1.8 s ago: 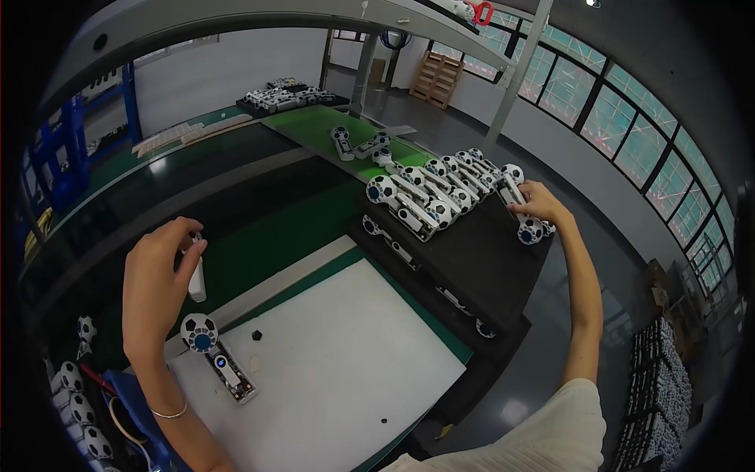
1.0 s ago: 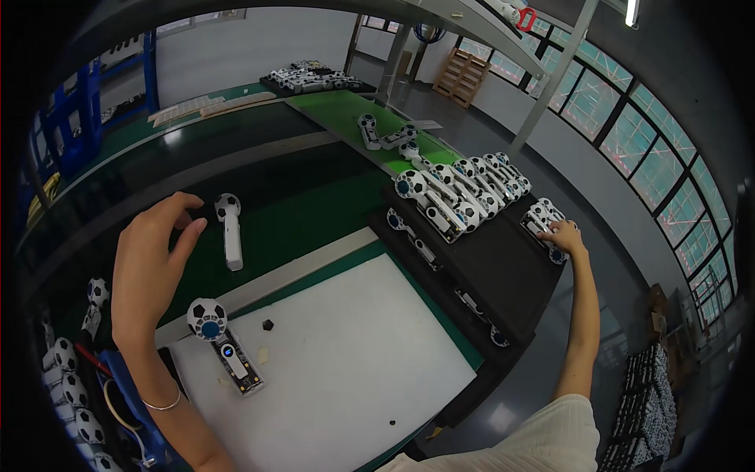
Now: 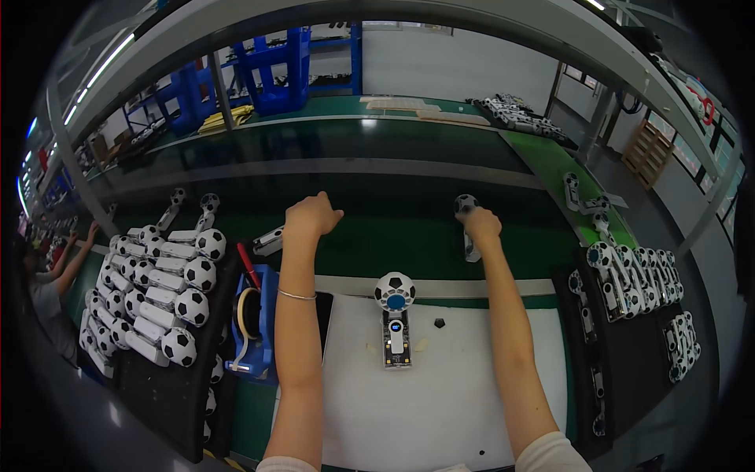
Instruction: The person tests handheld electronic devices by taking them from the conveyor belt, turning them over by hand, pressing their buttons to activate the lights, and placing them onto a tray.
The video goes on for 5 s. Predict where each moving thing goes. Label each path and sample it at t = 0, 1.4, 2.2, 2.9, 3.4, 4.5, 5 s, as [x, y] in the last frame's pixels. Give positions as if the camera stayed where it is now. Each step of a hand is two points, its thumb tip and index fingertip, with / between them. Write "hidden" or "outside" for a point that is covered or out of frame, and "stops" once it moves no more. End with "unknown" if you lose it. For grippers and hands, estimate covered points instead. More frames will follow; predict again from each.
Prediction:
soccer-ball handheld fan: [468, 225] [493, 170] [536, 173] [536, 152] [573, 122] [595, 209] [619, 196]
soccer-ball handheld fan: [272, 241] [395, 161] [438, 151] [441, 137] [474, 136] [434, 209] [512, 223]
left hand: [334, 215]/[317, 203] [370, 144]/[403, 138] [373, 133]/[434, 133] [410, 134]/[424, 112] [476, 169]/[442, 131] [407, 197]/[454, 207] [455, 180]/[493, 182]
right hand: [459, 218]/[471, 223] [499, 153]/[460, 141] [526, 155]/[478, 136] [530, 157]/[496, 133] [515, 162]/[497, 138] [537, 205]/[487, 206] [564, 172]/[530, 176]

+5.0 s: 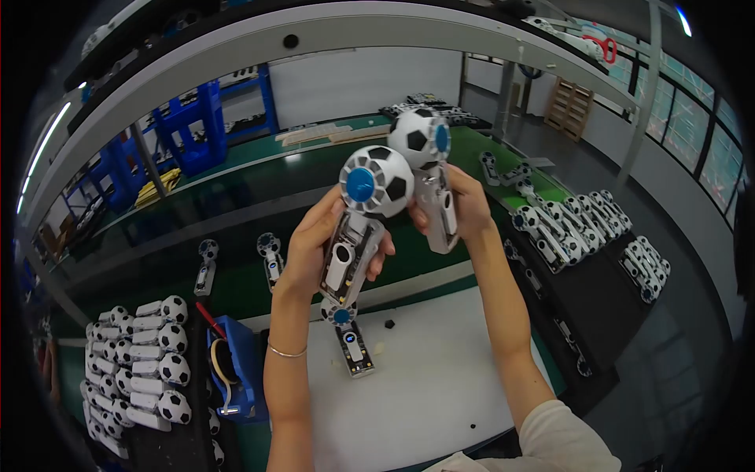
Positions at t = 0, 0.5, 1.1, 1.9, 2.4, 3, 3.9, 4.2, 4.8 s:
soccer-ball handheld fan: [432, 178] [496, 250] [544, 334] [477, 334] [473, 321] [629, 279] stops
soccer-ball handheld fan: [360, 227] [422, 268] [477, 351] [455, 346] [464, 344] [617, 281] [622, 291] stops
soccer-ball handheld fan: [272, 260] [272, 260] [272, 260] [272, 260] [272, 260] [272, 260] [272, 260] [399, 230] [407, 223]
soccer-ball handheld fan: [205, 267] [205, 267] [205, 267] [205, 267] [205, 267] [205, 267] [302, 244] [319, 238] [341, 235]
left hand: [339, 201]/[375, 192] [454, 251]/[438, 233] [468, 370]/[490, 332] [434, 341]/[431, 311] [425, 284]/[413, 259] [326, 244]/[313, 227] [322, 272]/[302, 263] [330, 272]/[307, 257] [343, 251]/[326, 254]
right hand: [445, 161]/[413, 175] [492, 266]/[485, 245] [549, 345]/[535, 319] [473, 345]/[464, 325] [464, 364]/[473, 339] [614, 291]/[622, 280] [482, 227]/[490, 212] [394, 244]/[408, 239] [395, 237]/[408, 231]

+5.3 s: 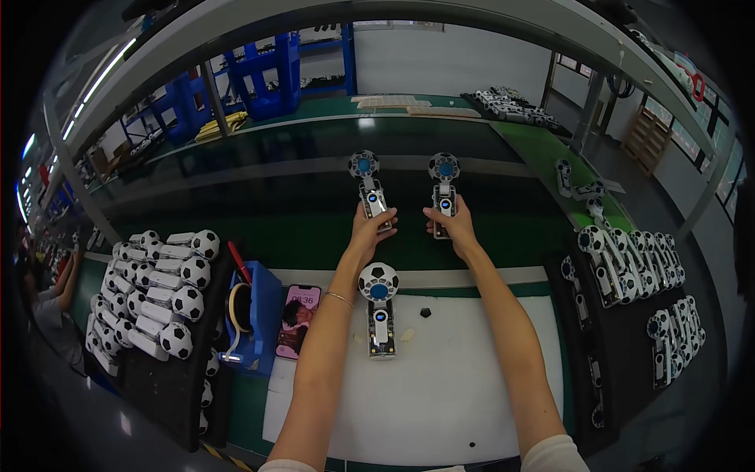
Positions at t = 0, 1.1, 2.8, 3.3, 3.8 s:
soccer-ball handheld fan: [444, 195] [433, 204] hidden [432, 206] [432, 206]
soccer-ball handheld fan: [370, 191] [382, 198] stops
left hand: [395, 212]/[381, 204] [409, 223]/[395, 205] stops

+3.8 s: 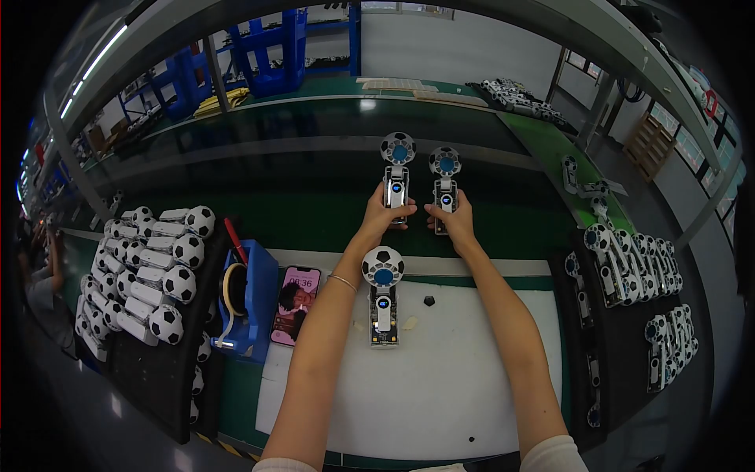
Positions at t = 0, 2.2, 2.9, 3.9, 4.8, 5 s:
left hand: [416, 209]/[402, 189] [416, 209]/[402, 190] [414, 203]/[403, 190] [379, 176]/[406, 189] stops
right hand: [426, 207]/[440, 198] [426, 208]/[440, 198] [424, 207]/[439, 197] [464, 186]/[440, 190] unknown

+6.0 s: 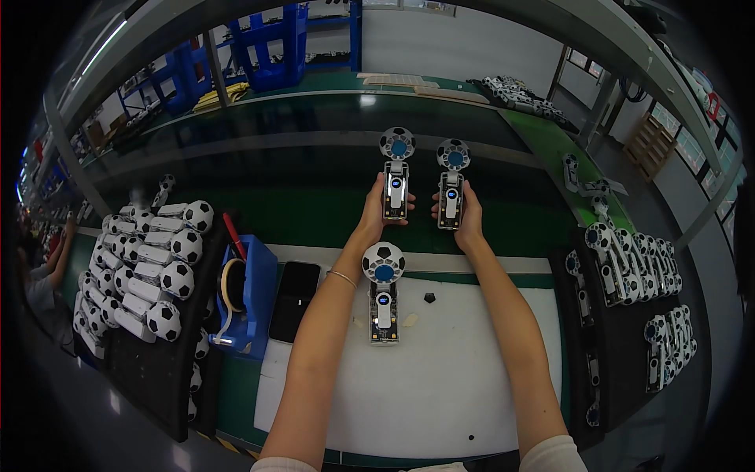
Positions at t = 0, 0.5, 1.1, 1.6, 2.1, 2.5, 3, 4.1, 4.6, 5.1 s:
soccer-ball handheld fan: [451, 184] [450, 185] hidden hidden [448, 184] [437, 194] [441, 194] [443, 201] [447, 272] [424, 288]
soccer-ball handheld fan: [396, 175] [396, 175] [396, 175] [396, 174] [396, 175] [408, 193] [416, 198] [370, 167] [335, 200] [334, 255]
left hand: [379, 172]/[405, 187] [379, 172]/[406, 187] [380, 172]/[405, 187] [380, 173]/[405, 187] [386, 174]/[404, 185] [419, 196]/[410, 201] [414, 206]/[405, 192] [392, 162]/[365, 137] [332, 201]/[345, 153] [320, 255]/[361, 216]

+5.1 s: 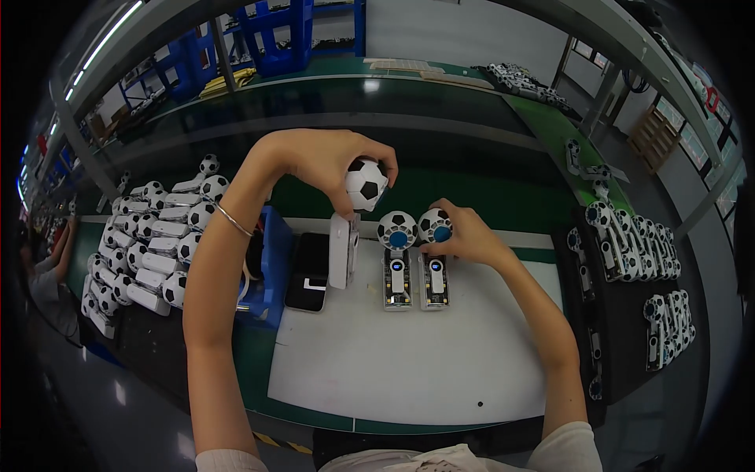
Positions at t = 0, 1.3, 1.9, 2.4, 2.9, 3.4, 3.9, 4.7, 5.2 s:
soccer-ball handheld fan: [353, 221] [351, 267] [361, 263] stops
soccer-ball handheld fan: [235, 141] [235, 141] [235, 141] [235, 141] [366, 157] [439, 138] [437, 136] [399, 19] [432, 4]
soccer-ball handheld fan: [204, 171] [204, 171] [204, 171] [204, 171] [204, 171] [204, 171] [298, 170] [360, 92] [378, 36]
left hand: [342, 218]/[379, 183] [350, 254]/[369, 213] [358, 253]/[373, 206] [368, 119]/[361, 110] [373, 175]/[354, 174] [327, 161]/[308, 161] [298, 179]/[287, 170] [357, 99]/[372, 104] [363, 85]/[409, 89]
right hand: [425, 253]/[434, 214] [424, 262]/[431, 218] [425, 263]/[431, 214] [452, 134]/[443, 139] [399, 160]/[392, 170] [432, 143]/[423, 151] [430, 140]/[417, 148] [458, 107]/[425, 107] [489, 95]/[445, 80]

